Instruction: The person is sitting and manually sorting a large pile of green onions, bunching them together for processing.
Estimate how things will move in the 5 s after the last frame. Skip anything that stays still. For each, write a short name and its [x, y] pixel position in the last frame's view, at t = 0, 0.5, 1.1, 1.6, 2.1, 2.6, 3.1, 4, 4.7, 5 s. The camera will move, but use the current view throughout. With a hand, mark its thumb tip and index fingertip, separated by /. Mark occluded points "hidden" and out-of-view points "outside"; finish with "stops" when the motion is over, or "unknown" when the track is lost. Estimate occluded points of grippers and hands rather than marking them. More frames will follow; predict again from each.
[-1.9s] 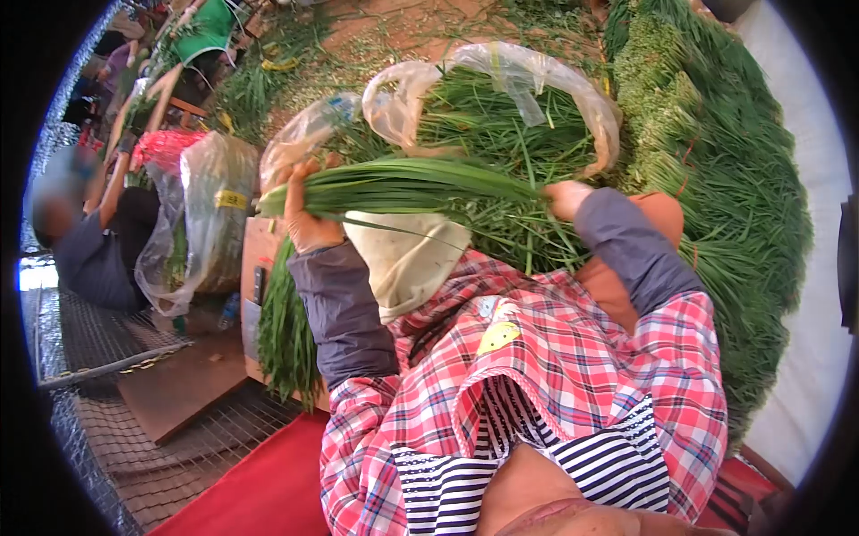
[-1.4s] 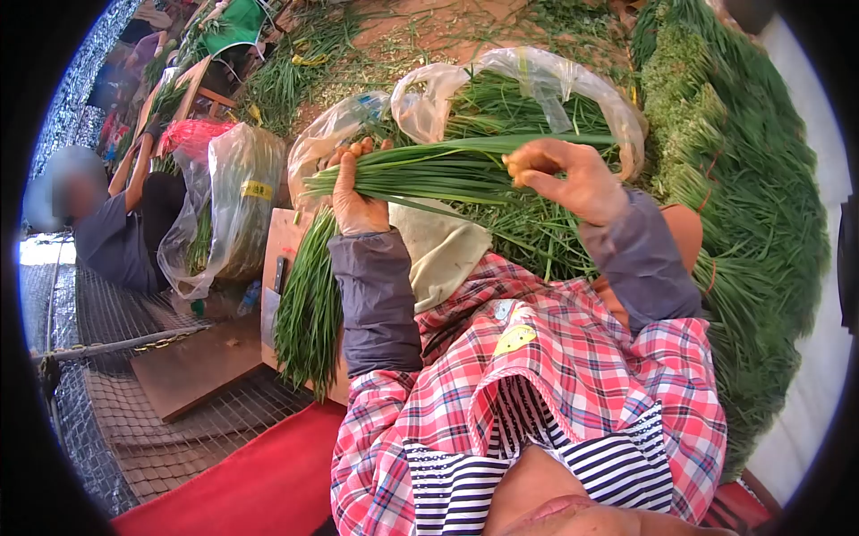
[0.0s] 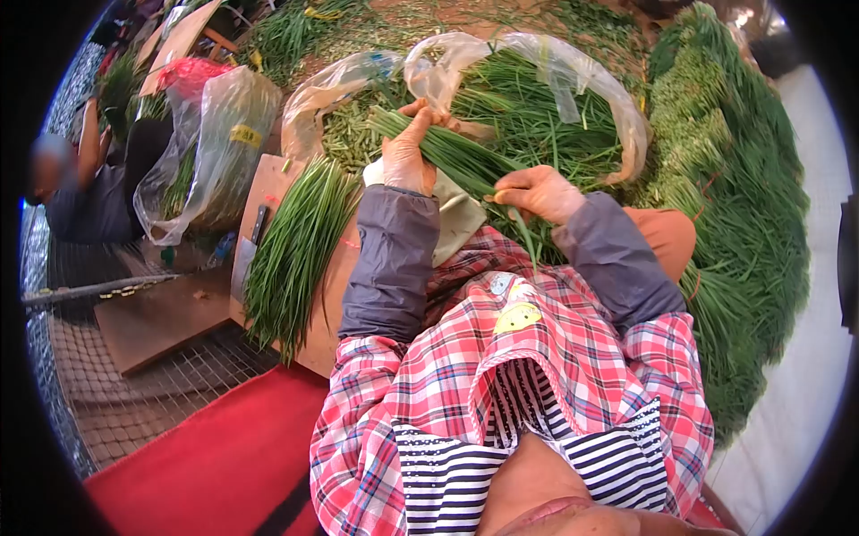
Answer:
bunch of green onions: [456, 161] [469, 195] [414, 166] [344, 118] [264, 274] [290, 228] stops
large clear plastic bag of green onions: [530, 96] [530, 96] [530, 96] [530, 96] [530, 96] [530, 96] [530, 96] [550, 54] [541, 80] [546, 64]
left hand: [425, 111]/[422, 103] [450, 141]/[453, 124] [403, 108]/[388, 97] [426, 248]/[424, 216] [314, 289]/[289, 276] [318, 278]/[299, 266] [370, 116]/[363, 88] [508, 125]/[494, 120] [522, 89]/[518, 79] [516, 84]/[509, 72]
right hand: [497, 201]/[497, 196] [533, 100]/[516, 110] [584, 197]/[583, 184] [390, 133]/[379, 134] [309, 219]/[268, 208] [342, 147]/[305, 119] [558, 141]/[555, 130] [614, 52]/[621, 40] [594, 97]/[596, 90] [601, 121]/[600, 120]

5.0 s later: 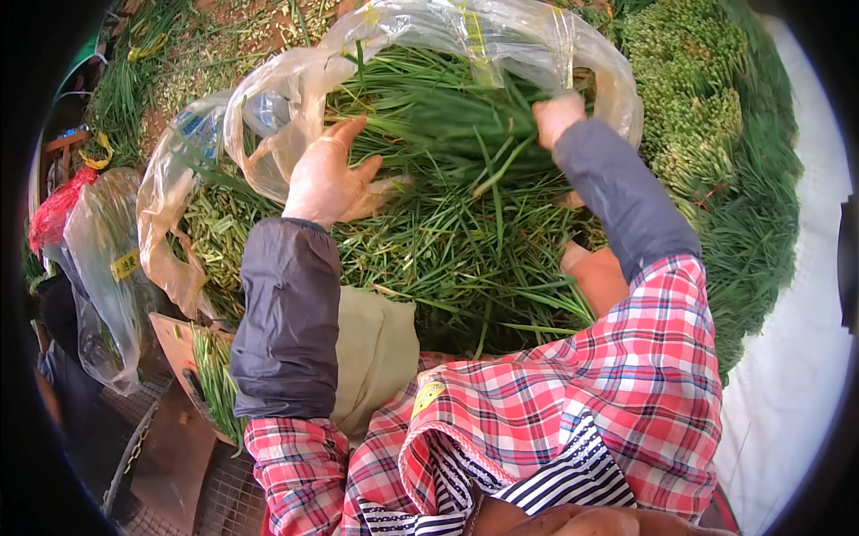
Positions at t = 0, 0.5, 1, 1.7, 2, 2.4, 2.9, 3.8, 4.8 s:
bunch of green onions with pale stems: hidden hidden hidden hidden hidden hidden [489, 173] [481, 150] [287, 344]
large clear plastic bag of green onions: [436, 83] [438, 89] [434, 101] [428, 109] [441, 107] [422, 105] [425, 123] [440, 111] [462, 102]
left hand: [377, 163]/[364, 124] [387, 169]/[380, 130] [433, 218]/[435, 180] [406, 183]/[403, 147] [371, 42]/[342, 2] [374, 68]/[375, 47] [522, 228]/[522, 227] [508, 171]/[517, 161] [290, 424]/[361, 362]
right hand: [548, 127]/[547, 119] [541, 104]/[549, 65] [546, 154]/[557, 115] [576, 163]/[571, 103] [574, 169]/[563, 114] [556, 175]/[559, 114] [580, 179]/[569, 133] [521, 238]/[535, 165] [561, 163]/[562, 135]

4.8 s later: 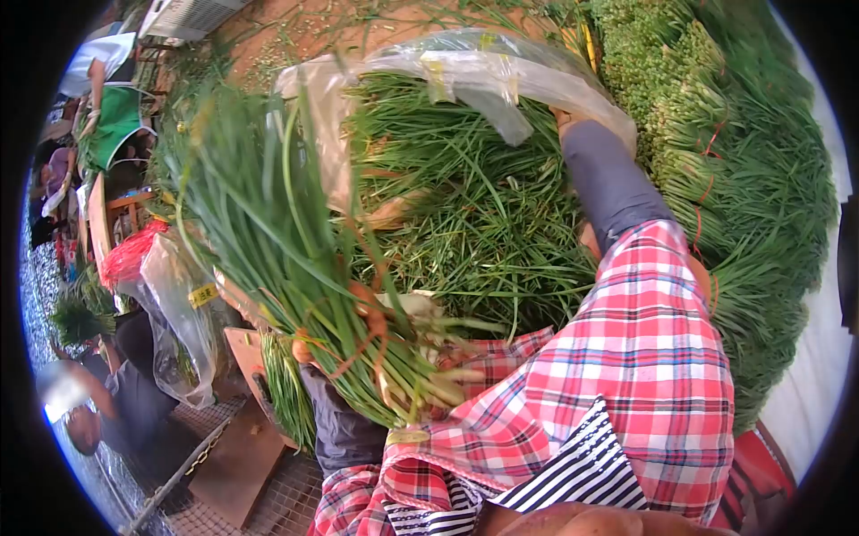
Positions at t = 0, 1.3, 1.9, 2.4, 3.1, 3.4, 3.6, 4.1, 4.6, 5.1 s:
bunch of green onions with pale stems: [302, 275] [461, 240] [573, 446] [410, 416] [424, 407] [426, 391] [417, 386] [364, 384] [362, 384] [360, 378]
large clear plastic bag of green onions: [454, 114] [444, 82] stops
left hand: [299, 349]/[362, 297] [481, 324]/[458, 272] [421, 462]/[506, 436] [411, 424]/[438, 384] [414, 452]/[407, 414] [429, 436]/[423, 405] [464, 449]/[457, 421] [396, 444]/[383, 421] [380, 444]/[366, 426] [381, 437]/[370, 417]
right hand: [558, 143]/[553, 120] [426, 378]/[423, 332] [485, 454]/[504, 418] [480, 501]/[449, 491] [464, 396]/[407, 361] [450, 382]/[416, 365] [436, 382]/[411, 368] [428, 340]/[422, 326] [521, 246]/[523, 226] [416, 309]/[426, 290]

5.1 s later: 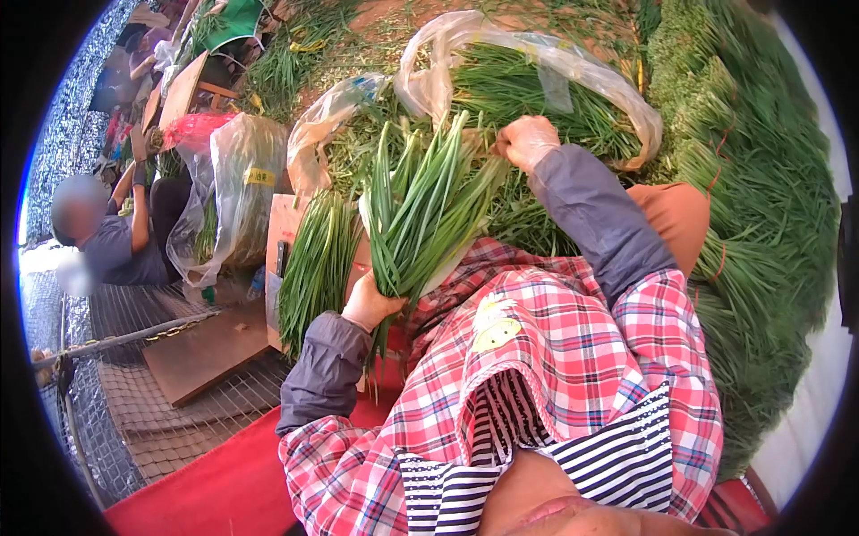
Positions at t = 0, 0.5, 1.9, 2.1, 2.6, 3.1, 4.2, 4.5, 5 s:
bunch of green onions with pale stems: [419, 214] [423, 213] [422, 212] [436, 212] [498, 146] [521, 153] [467, 206] [446, 202] [456, 210]
left hand: [408, 296]/[405, 272] [416, 293]/[411, 258] [417, 295]/[398, 260] [418, 296]/[399, 267] [465, 206]/[478, 148] [509, 281]/[507, 225] [411, 280]/[398, 243] [408, 278]/[393, 242] [414, 290]/[391, 245]
right hand: [498, 151]/[506, 148] [506, 134]/[514, 130] [522, 166]/[523, 152] [541, 221]/[548, 213] [557, 157]/[485, 135] [535, 163]/[494, 150] [643, 89]/[633, 89] [474, 213]/[491, 144] [562, 122]/[549, 117]

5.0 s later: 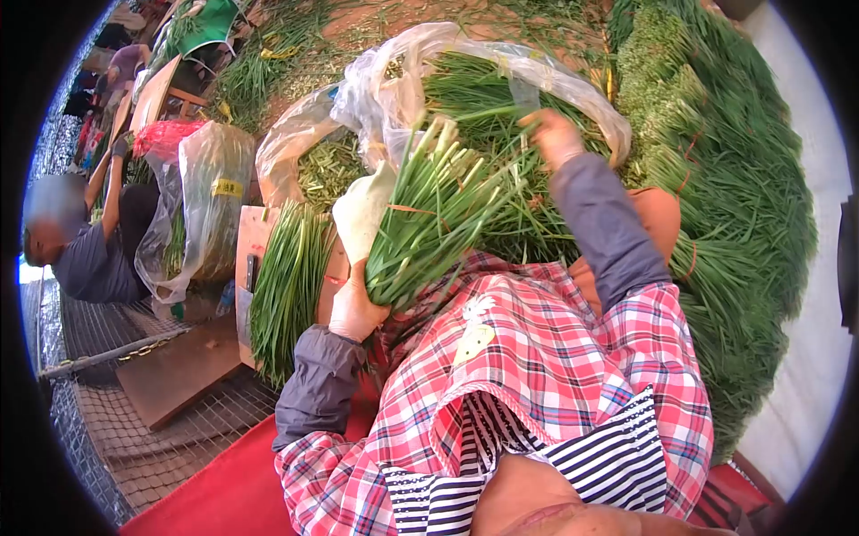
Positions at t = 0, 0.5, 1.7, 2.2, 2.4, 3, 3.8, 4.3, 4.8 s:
bunch of green onions with pale stems: [429, 221] [412, 219] [442, 223] [442, 226] [447, 218] [427, 217] [435, 221] [423, 223] [398, 212]
left hand: [389, 303]/[365, 258] [396, 299]/[368, 258] [391, 302]/[378, 255] [401, 299]/[385, 247] [405, 304]/[380, 244] [387, 298]/[367, 254] [389, 302]/[366, 256] [389, 301]/[362, 259] [376, 286]/[352, 253]
right hand: [535, 132]/[522, 127] [434, 229]/[437, 195] [511, 151]/[511, 150] [476, 265]/[473, 258] [563, 257]/[558, 250] [569, 159]/[569, 137] [503, 139]/[499, 132] [572, 147]/[571, 133] [468, 183]/[462, 170]

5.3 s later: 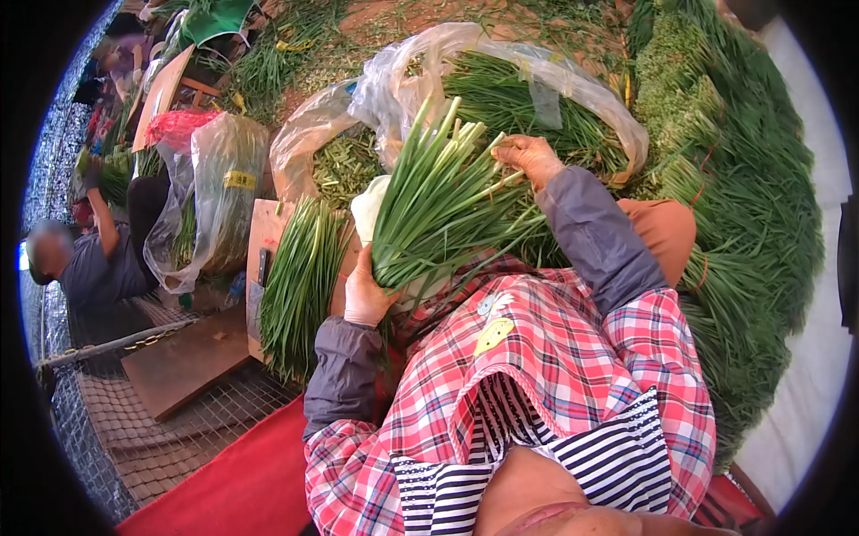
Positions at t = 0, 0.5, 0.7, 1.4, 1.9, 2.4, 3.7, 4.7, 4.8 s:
bunch of green onions with pale stems: [434, 204] [432, 204] [433, 199] [431, 200] [431, 201] [436, 205] [450, 227] [444, 228] [450, 210]
left hand: [406, 278]/[376, 241] [404, 281]/[373, 243] [410, 278]/[376, 240] [408, 280]/[375, 241] [407, 283]/[378, 240] [410, 277]/[380, 236] [387, 303]/[374, 252] [398, 310]/[388, 265] [402, 304]/[393, 262]
right hand: [491, 154]/[491, 151] [575, 141]/[579, 132] [481, 165]/[485, 124] [488, 148]/[492, 132] [425, 187]/[424, 183] [574, 174]/[551, 174] [491, 229]/[481, 217] [575, 170]/[575, 150] [539, 187]/[532, 157]

